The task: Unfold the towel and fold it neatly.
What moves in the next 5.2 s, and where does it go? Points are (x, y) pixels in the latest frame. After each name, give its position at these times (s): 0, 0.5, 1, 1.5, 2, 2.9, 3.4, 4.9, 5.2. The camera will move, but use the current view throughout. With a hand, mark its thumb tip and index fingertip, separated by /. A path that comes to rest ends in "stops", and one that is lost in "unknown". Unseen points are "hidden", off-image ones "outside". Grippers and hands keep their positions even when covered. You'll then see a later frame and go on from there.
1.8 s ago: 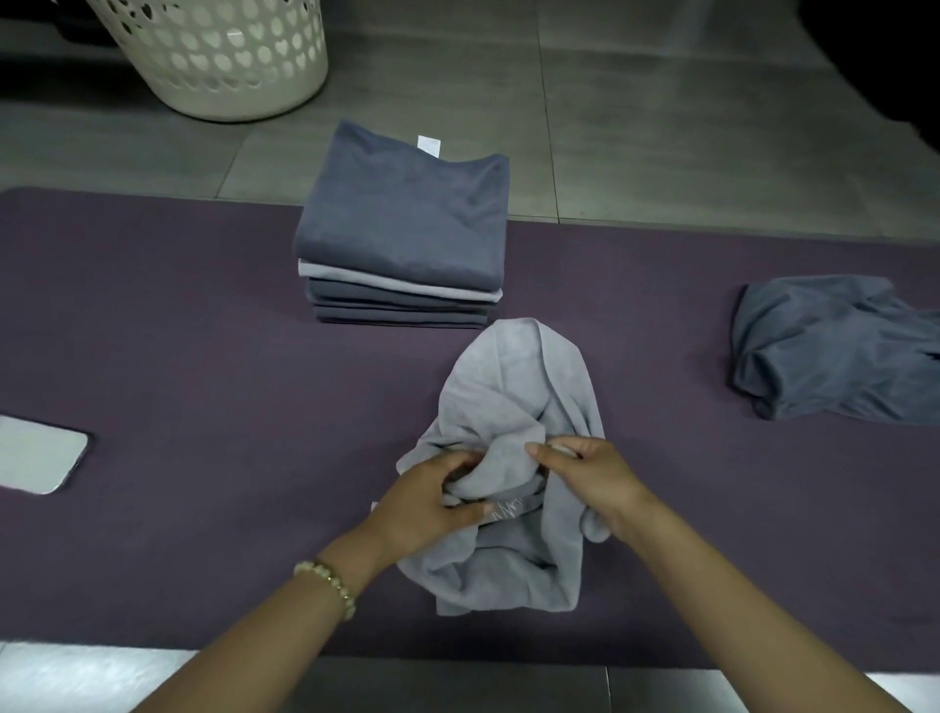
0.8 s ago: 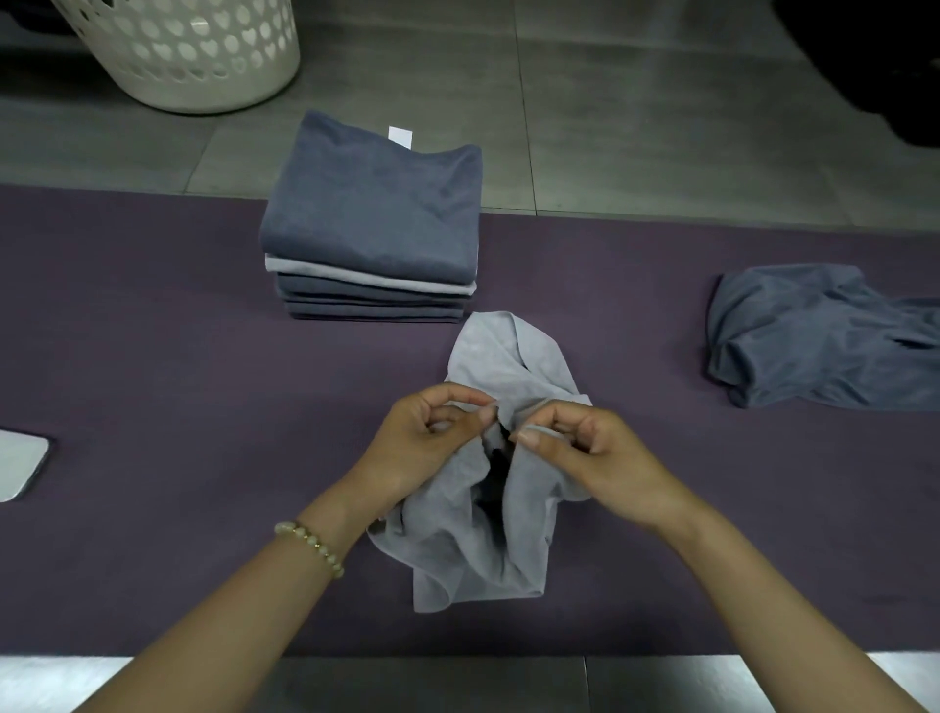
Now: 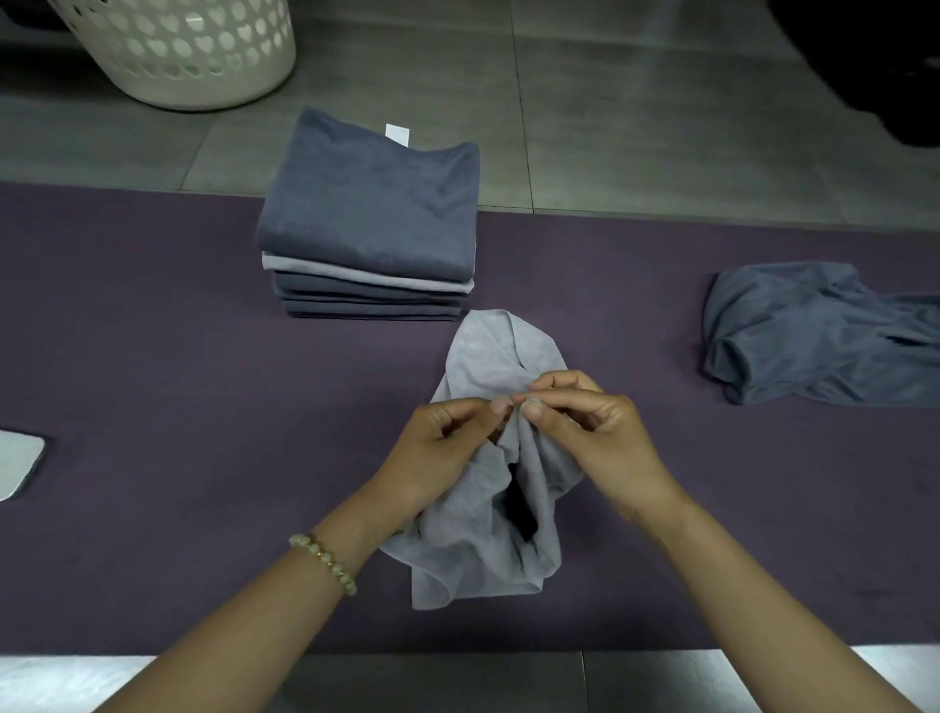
light grey towel: (492, 470) (495, 467) hidden hidden hidden hidden hidden (453, 509) (454, 491)
left hand: (509, 406)/(527, 417) (499, 368)/(478, 390) unknown
right hand: (528, 410)/(513, 398) (562, 420)/(565, 416) unknown

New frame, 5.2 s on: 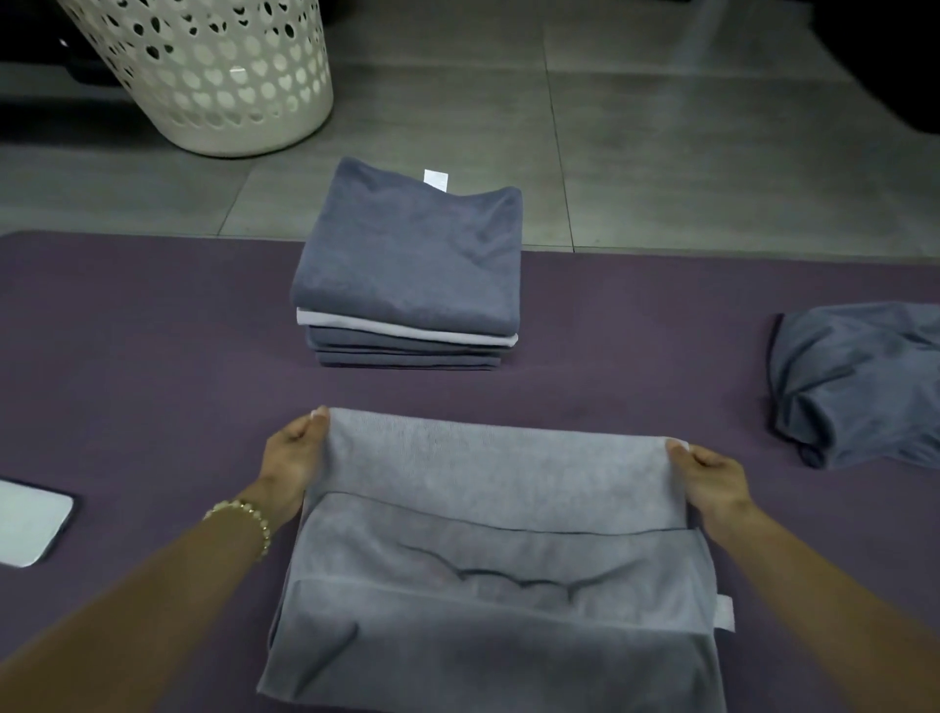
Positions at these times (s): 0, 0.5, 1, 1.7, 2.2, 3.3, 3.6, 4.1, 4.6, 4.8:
light grey towel: (496, 566) (492, 576) (493, 561) (495, 538) (492, 539) (496, 544) (569, 549) (589, 551) (589, 560) (591, 561)
left hand: (328, 409)/(343, 427) (390, 537)/(370, 504) (348, 452)/(346, 444) (346, 459)/(334, 488) (315, 537)/(306, 579) (355, 507)/(358, 454) (548, 524)/(551, 453) (565, 552)/(550, 476) (597, 468)/(568, 424) (597, 480)/(568, 450)
right hand: (668, 444)/(669, 472) (620, 559)/(642, 549) (665, 478)/(681, 459) (674, 477)/(686, 469) (664, 595)/(670, 625) (619, 554)/(631, 492) (628, 499)/(583, 520) (640, 520)/(634, 502) (658, 535)/(692, 558) (661, 536)/(689, 556)

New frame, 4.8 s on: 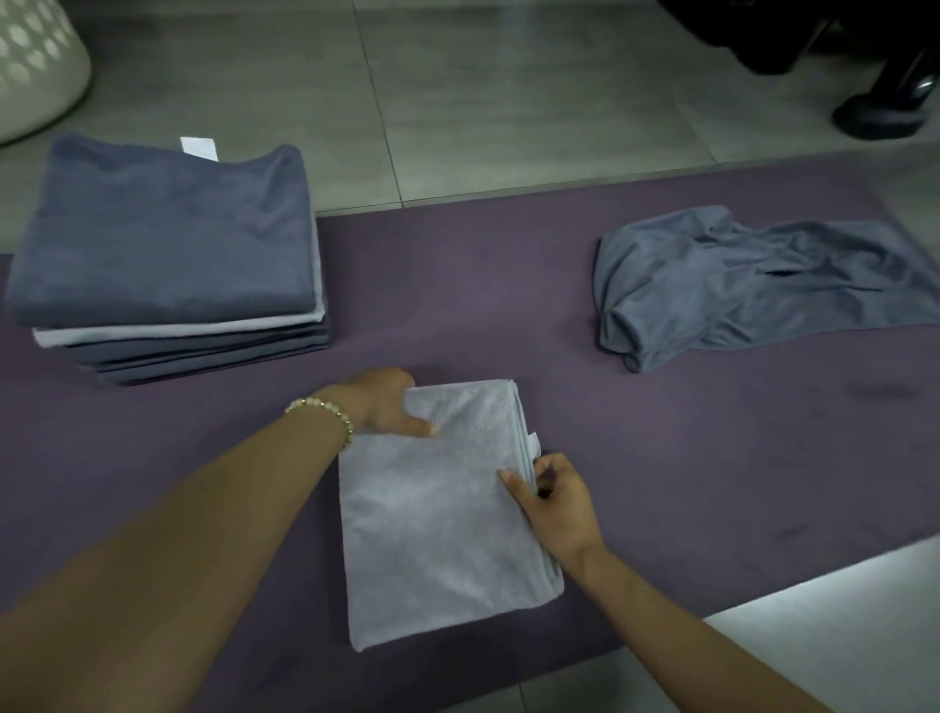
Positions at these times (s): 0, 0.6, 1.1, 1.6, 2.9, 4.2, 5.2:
light grey towel: (444, 512) (381, 501) (292, 481) (366, 514) (117, 203) (175, 228) (175, 228)
dark blue-grey towel: (756, 285) (756, 285) (756, 285) (756, 285) (756, 285) (783, 254) hidden
left hand: (438, 434)/(414, 411) (392, 470)/(400, 411) (203, 427)/(197, 370) (263, 516)/(262, 548) (33, 246)/(16, 242) (486, 369)/(463, 340) (427, 26)/(455, 101)
right hand: (503, 470)/(531, 480) (468, 481)/(433, 541) (436, 449)/(422, 441) (445, 487)/(461, 503) (269, 233)/(285, 230) (615, 318)/(677, 296) (580, 186)/(575, 160)

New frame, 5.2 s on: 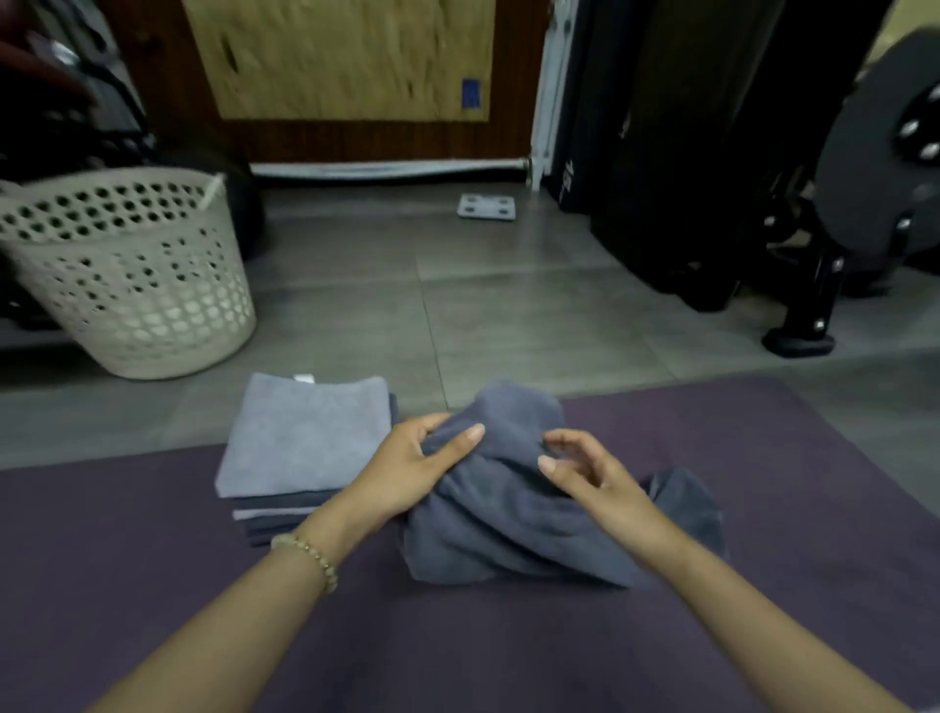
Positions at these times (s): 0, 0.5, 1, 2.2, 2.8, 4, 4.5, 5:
dark blue-grey towel: (529, 500) outside hidden hidden (86, 267) (399, 594) (413, 601) (454, 611)
right hand: (536, 461)/(538, 442) outside/(220, 161) unknown

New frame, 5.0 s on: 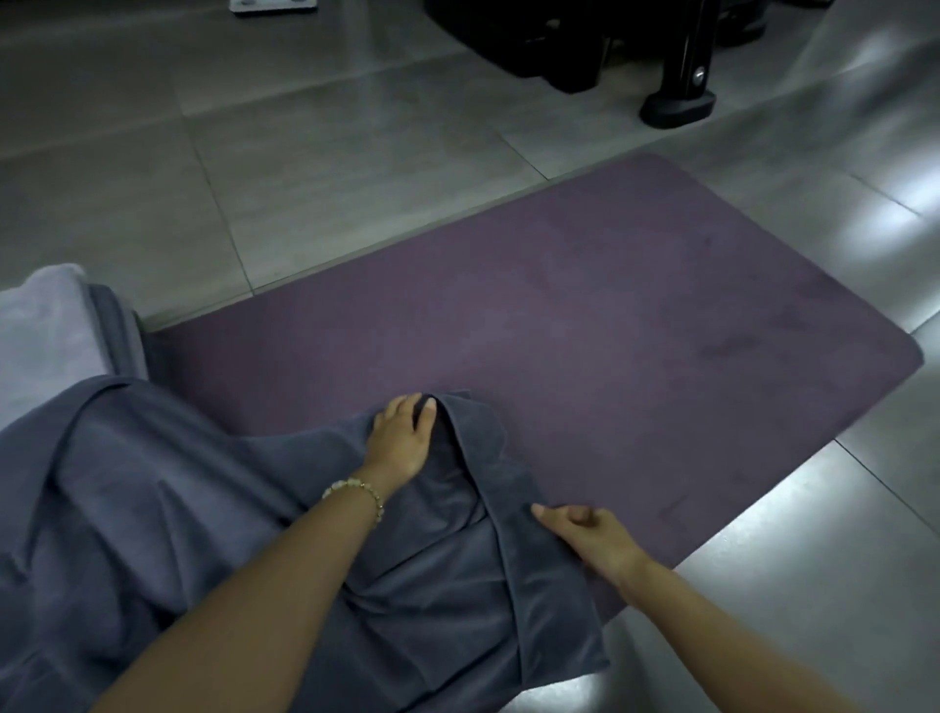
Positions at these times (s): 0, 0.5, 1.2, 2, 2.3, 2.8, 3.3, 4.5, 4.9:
dark blue-grey towel: (279, 559) (339, 531) (402, 430) (324, 466) (314, 490) (326, 496) (251, 551) outside outside
left hand: (428, 401)/(417, 392) (455, 410)/(439, 408) (491, 286)/(454, 263) (513, 493)/(503, 442) (522, 498)/(505, 454) (70, 665)/(55, 616) outside outside outside
right hand: (532, 507)/(540, 536) (516, 436)/(531, 474) (537, 359)/(540, 362) (603, 480)/(618, 504) (611, 473)/(625, 476) (250, 562)/(271, 510) outside/(125, 710) outside outside

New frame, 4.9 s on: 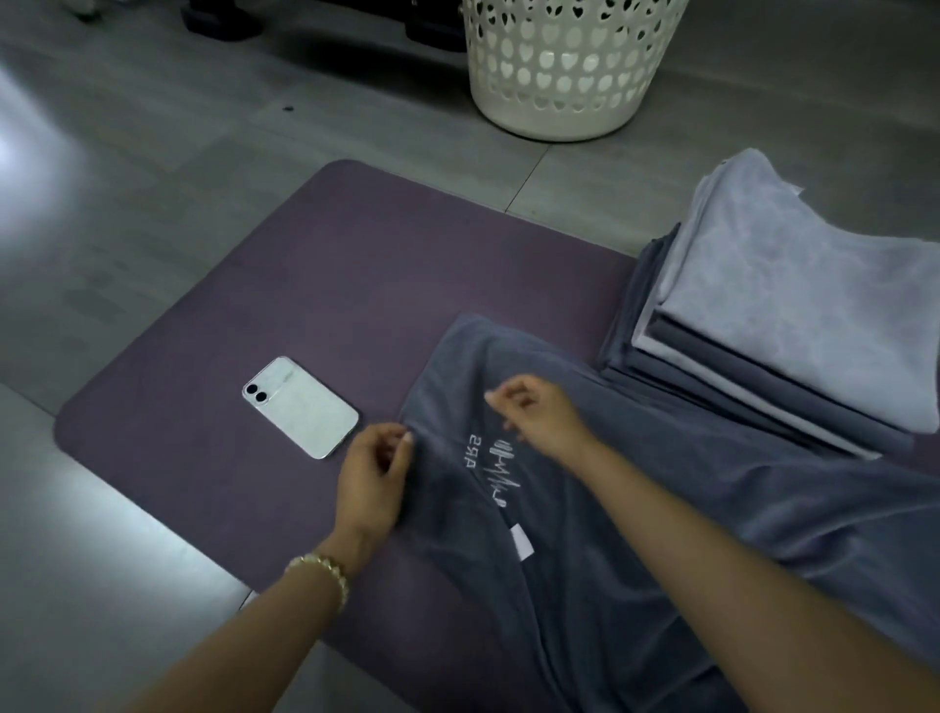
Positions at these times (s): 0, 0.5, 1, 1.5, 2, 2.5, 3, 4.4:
dark blue-grey towel: (676, 515) (709, 578) (931, 683) outside outside outside outside hidden
left hand: (409, 434)/(413, 435) (428, 507)/(422, 559) (634, 474)/(614, 534) outside outside outside unknown
right hand: (483, 396)/(493, 395) (440, 540)/(430, 529) (744, 643)/(720, 610) outside outside outside unknown

